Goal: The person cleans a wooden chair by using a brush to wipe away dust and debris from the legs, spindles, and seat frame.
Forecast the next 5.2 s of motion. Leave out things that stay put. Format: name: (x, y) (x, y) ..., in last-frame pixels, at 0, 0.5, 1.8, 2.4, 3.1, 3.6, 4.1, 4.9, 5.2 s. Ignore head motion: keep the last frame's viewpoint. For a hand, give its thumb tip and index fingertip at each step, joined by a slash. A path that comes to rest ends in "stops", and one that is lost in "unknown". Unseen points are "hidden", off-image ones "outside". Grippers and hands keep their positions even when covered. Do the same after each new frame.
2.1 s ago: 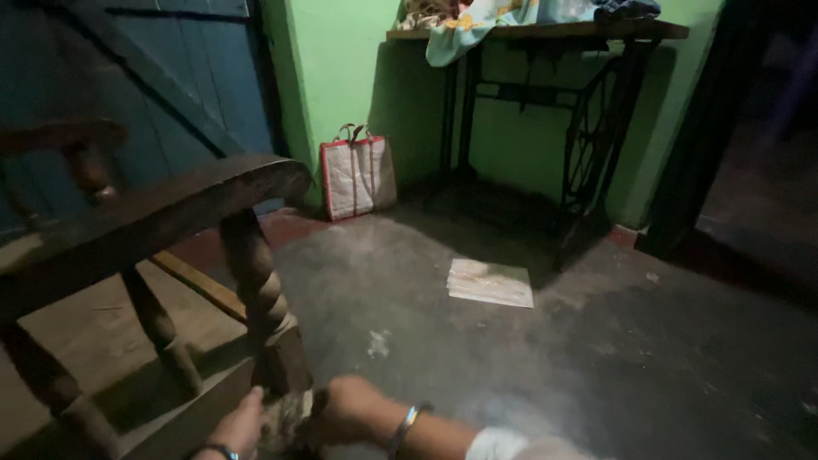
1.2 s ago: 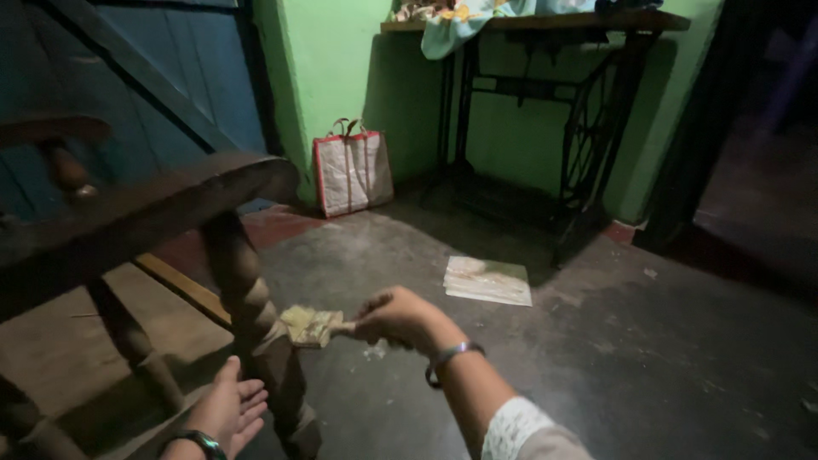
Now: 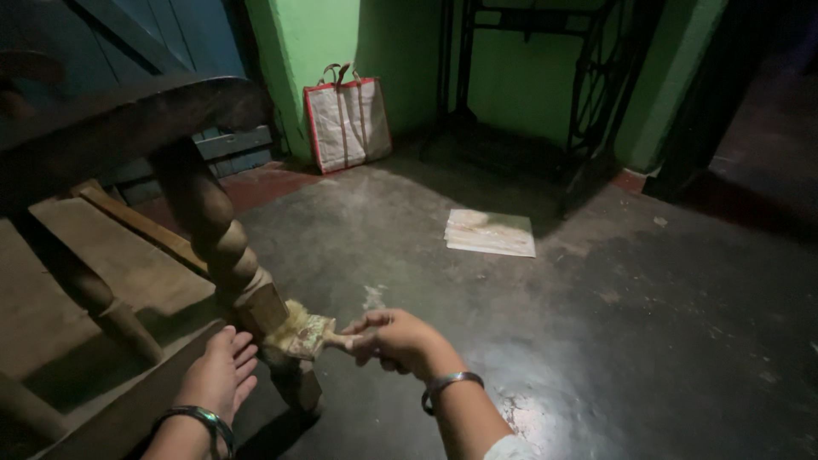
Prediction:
wooden-handled paintbrush: (317, 336) (302, 321) (256, 349) (306, 381) (302, 325) (318, 344) (328, 366) (324, 370) (345, 344)
left hand: (227, 325)/(248, 336) (231, 330)/(253, 341) (199, 347)/(228, 367) (246, 354)/(259, 369) (247, 387)/(250, 403) (249, 386)/(247, 404) (255, 379)/(259, 395) (244, 383)/(258, 402) (245, 379)/(263, 398)
right hand: (349, 343)/(344, 337) (329, 342)/(330, 329) (269, 410)/(283, 376) (329, 427)/(328, 384) (329, 327)/(320, 316) (349, 338)/(339, 332) (366, 358)/(355, 353) (360, 375)/(348, 371) (377, 365)/(363, 353)

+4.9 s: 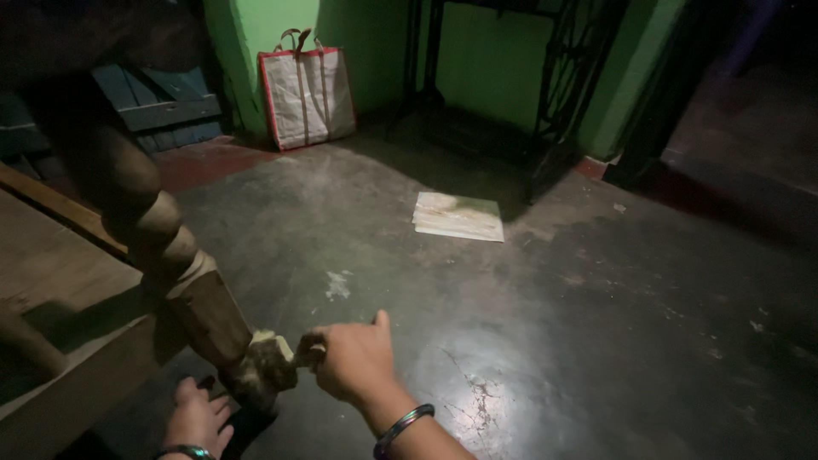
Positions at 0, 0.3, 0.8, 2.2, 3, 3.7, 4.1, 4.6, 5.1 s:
wooden-handled paintbrush: (277, 362) (302, 332) (303, 337) (303, 386) (306, 364) (286, 410) (301, 381) (241, 431) (285, 372)
left hand: (184, 379)/(203, 399) (185, 375)/(209, 394) (170, 388)/(199, 403) (164, 410)/(223, 413) (172, 403)/(229, 408) (157, 408)/(218, 411) (163, 408)/(224, 412) (154, 423)/(189, 434) (159, 414)/(173, 424)
right hand: (319, 365)/(306, 362) (338, 354)/(322, 341) (317, 366)/(319, 348) (320, 403)/(318, 388) (318, 381)/(317, 372) (303, 417)/(298, 408) (305, 392)/(309, 387) (274, 436)/(258, 424) (310, 386)/(308, 371)

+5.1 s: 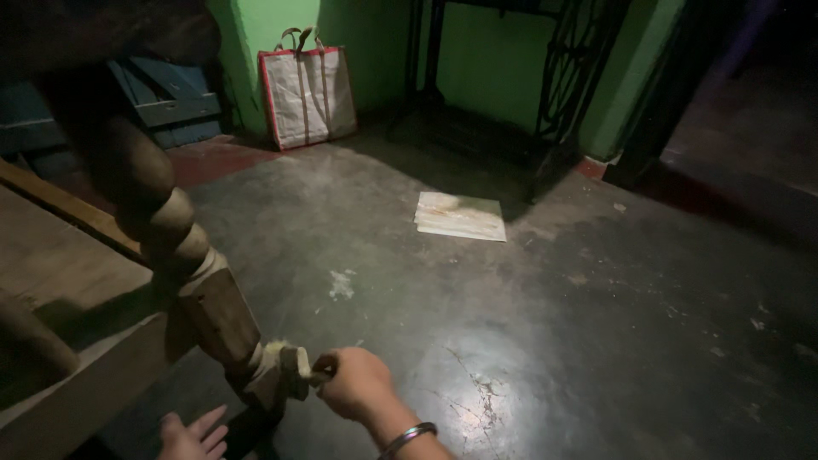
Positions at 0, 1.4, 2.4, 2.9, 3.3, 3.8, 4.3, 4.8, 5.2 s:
wooden-handled paintbrush: (294, 372) (263, 391) (271, 365) (279, 365) (283, 362) (289, 301) (265, 268) (260, 355) (314, 385)
left hand: (165, 414)/(178, 425) (174, 390)/(209, 399) (177, 358)/(211, 374) (162, 370)/(199, 381) (175, 369)/(212, 380) (169, 368)/(192, 379) (159, 374)/(186, 383) (148, 378)/(180, 385) (152, 378)/(185, 387)
right hand: (319, 385)/(317, 370) (314, 407)/(293, 392) (311, 372)/(297, 361) (293, 380)/(297, 367) (294, 371)/(301, 369) (328, 321)/(320, 311) (328, 303)/(313, 286) (314, 366)/(305, 351) (332, 389)/(330, 377)

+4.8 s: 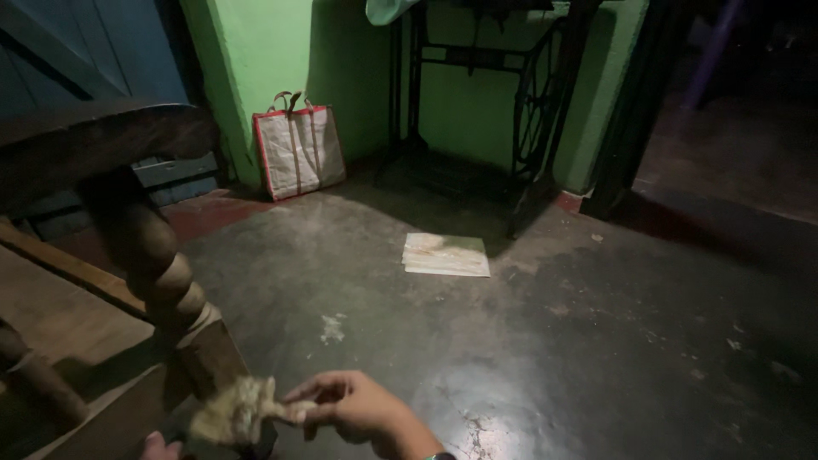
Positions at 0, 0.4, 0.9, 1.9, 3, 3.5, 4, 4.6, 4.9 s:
wooden-handled paintbrush: (253, 408) (307, 436) (301, 427) (297, 398) (269, 383) (202, 362) (141, 420) outside outside
left hand: (145, 439)/(175, 445) (149, 438)/(180, 446) (152, 452)/(186, 458) outside (152, 441)/(188, 451) (96, 415)/(122, 432) outside outside outside
right hand: (305, 416)/(296, 402) (324, 439)/(323, 427) (317, 428)/(316, 423) (308, 419)/(317, 407) (273, 422)/(295, 389) (201, 456)/(220, 400) outside/(197, 419) outside outside/(144, 449)

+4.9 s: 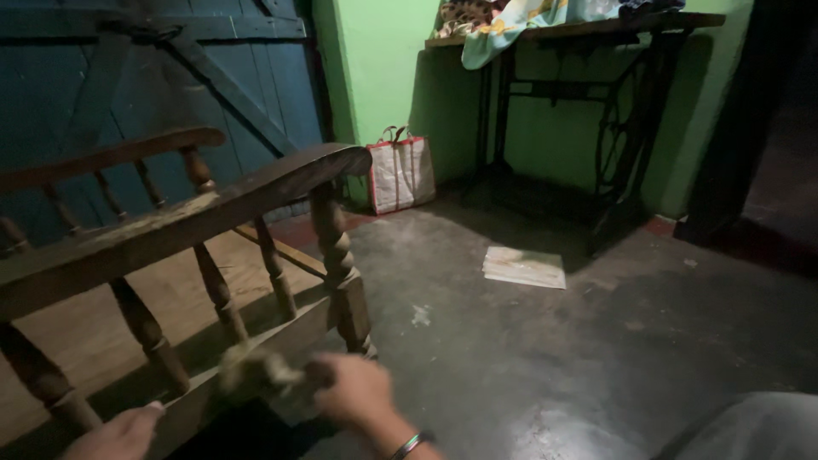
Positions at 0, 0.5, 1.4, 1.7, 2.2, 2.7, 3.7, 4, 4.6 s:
wooden-handled paintbrush: (272, 372) (224, 425) (274, 402) (341, 352) (321, 368) (257, 423) (353, 345) (254, 422) (311, 375)
left hand: (159, 408)/(156, 417) (177, 384)/(185, 404) (194, 406)/(194, 434) (199, 414)/(205, 438) (197, 420)/(201, 446) (178, 421)/(176, 445) (164, 417)/(165, 427) (153, 412)/(154, 436) (135, 428)/(148, 442)
right hand: (320, 397)/(311, 370) (270, 441)/(271, 421) (327, 422)/(303, 399) (370, 383)/(365, 364) (330, 417)/(334, 399) (310, 448)/(301, 423) (372, 391)/(372, 367) outside/(290, 434) (319, 437)/(328, 403)

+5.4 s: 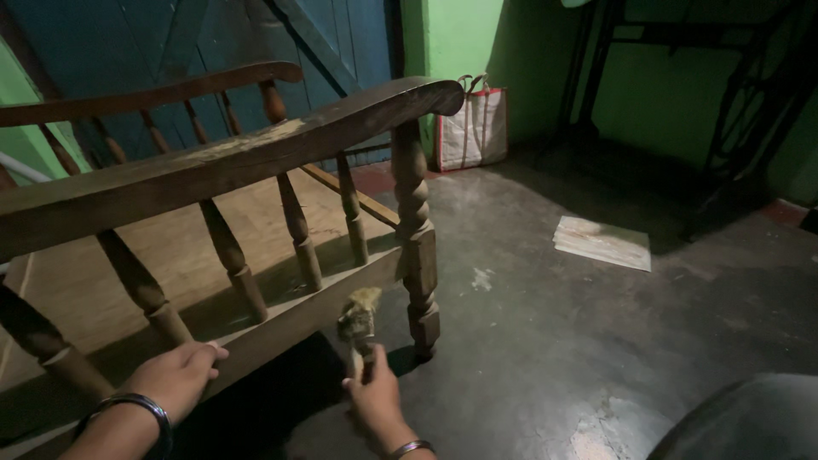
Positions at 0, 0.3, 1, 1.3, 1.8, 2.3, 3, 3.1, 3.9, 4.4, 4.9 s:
wooden-handled paintbrush: (358, 328) (206, 428) (184, 442) (169, 449) (160, 448) (358, 315) (357, 298) (405, 282) (425, 275) (440, 283) (444, 300)
left hand: (209, 348)/(220, 358) (199, 348)/(211, 356) (181, 363)/(199, 370) (176, 362)/(191, 372) (173, 353)/(190, 362) (189, 341)/(201, 353) (208, 331)/(202, 339) (211, 334)/(203, 341) (319, 293)/(316, 286) (353, 287)/(352, 281) (380, 278)/(378, 277)
right hand: (343, 382)/(361, 349) (259, 452)/(271, 412) (236, 447)/(232, 426) (232, 444)/(218, 437) (219, 443)/(209, 434) (388, 334)/(384, 321) (397, 323)/(390, 302) (425, 318)/(419, 298) (434, 299)/(438, 282) (451, 305)/(462, 288) (449, 315)/(458, 313)

